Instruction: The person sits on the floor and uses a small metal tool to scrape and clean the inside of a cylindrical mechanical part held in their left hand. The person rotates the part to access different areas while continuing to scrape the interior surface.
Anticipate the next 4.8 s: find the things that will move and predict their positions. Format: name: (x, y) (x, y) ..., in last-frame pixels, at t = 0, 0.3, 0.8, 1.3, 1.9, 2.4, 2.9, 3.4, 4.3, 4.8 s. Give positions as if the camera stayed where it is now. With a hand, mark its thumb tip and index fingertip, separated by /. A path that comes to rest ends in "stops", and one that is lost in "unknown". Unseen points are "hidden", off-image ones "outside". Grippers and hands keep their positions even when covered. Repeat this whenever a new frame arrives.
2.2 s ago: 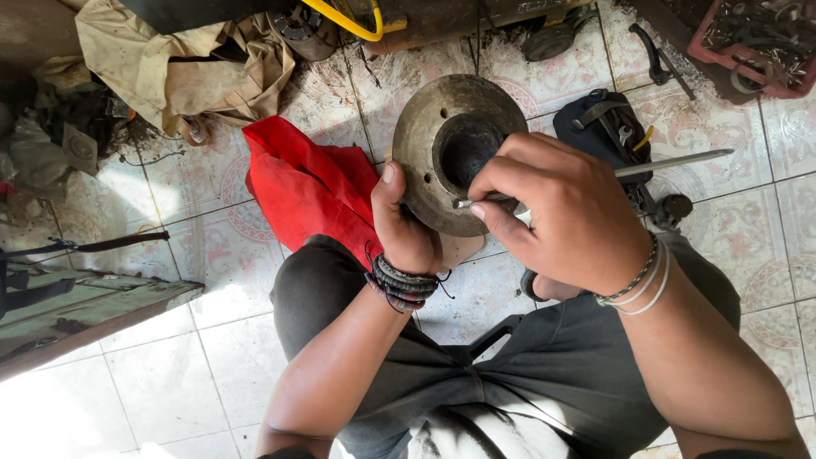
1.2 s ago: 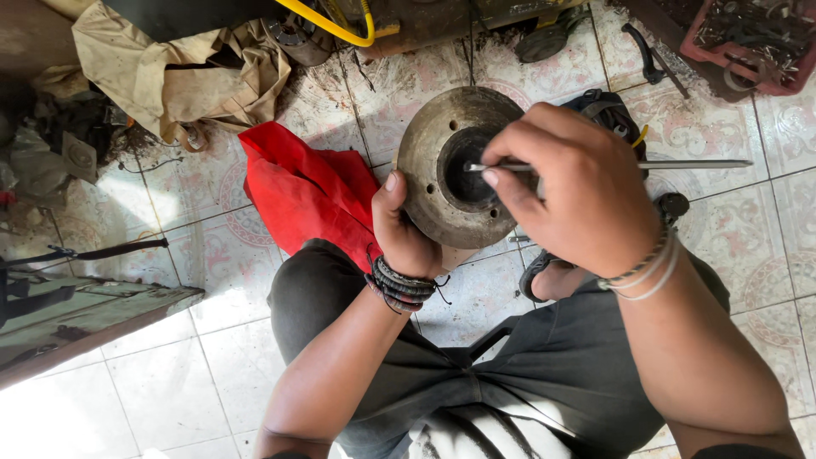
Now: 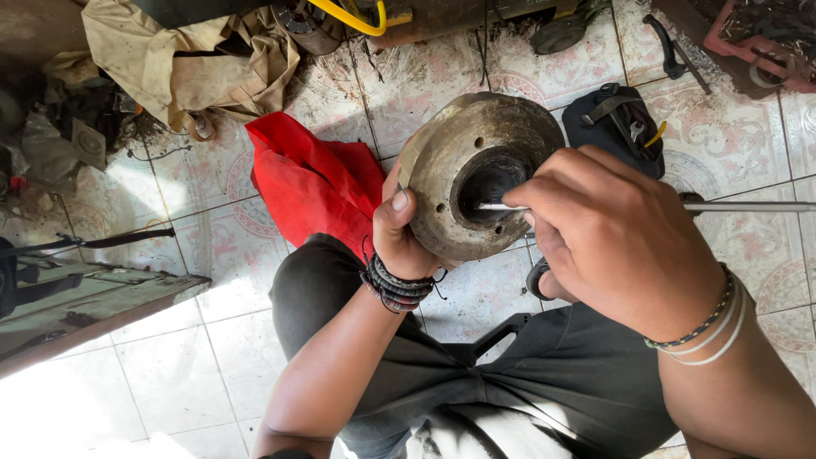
round finned metal cylinder part: (479, 176) (486, 174) (472, 169) (481, 175) (492, 176) (484, 169) (492, 174) (492, 172) (474, 157) (471, 156)
long thin metal scraping tool: (708, 207) (705, 262) (732, 258) (729, 230) (722, 205) (691, 167) (684, 138) (714, 137) (687, 212) (678, 202)
left hand: (408, 201)/(443, 133) (421, 209)/(445, 131) (400, 196)/(431, 130) (410, 197)/(445, 137) (421, 184)/(462, 156) (420, 169)/(448, 155) (428, 167)/(469, 156) (426, 163)/(470, 156) (429, 171)/(443, 156) (421, 166)/(438, 167)
right hand: (554, 214)/(522, 212) (531, 222)/(497, 212) (546, 218)/(525, 216) (567, 214)/(535, 209) (546, 194)/(546, 208) (550, 190)/(518, 185) (542, 176)/(523, 186) (554, 166)/(537, 164) (549, 191)/(516, 166) (541, 185)/(507, 160)

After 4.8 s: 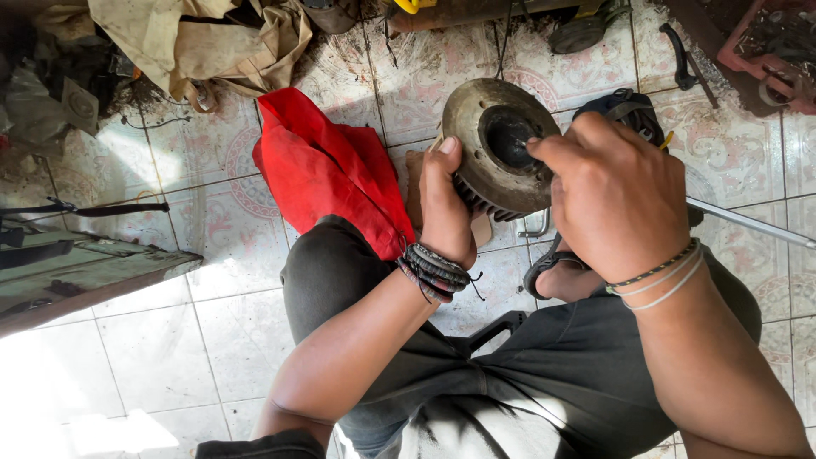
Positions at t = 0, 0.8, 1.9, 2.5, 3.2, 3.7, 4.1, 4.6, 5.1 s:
long thin metal scraping tool: (710, 209) (691, 219) (697, 202) (706, 212) (716, 219) (685, 233) (701, 224) (702, 240) (706, 227)
left hand: (448, 154)/(463, 158) (443, 154)/(455, 158) (439, 148)/(475, 143) (445, 148)/(483, 150) (439, 148)/(470, 144) (428, 147)/(461, 136) stops
right hand: (569, 183)/(536, 155) (562, 180)/(522, 152) (577, 172)/(523, 146) (573, 172)/(526, 152) (589, 188)/(530, 150) (569, 187)/(551, 174) (573, 190)/(546, 167) (575, 190)/(553, 172) (570, 172)/(544, 153)

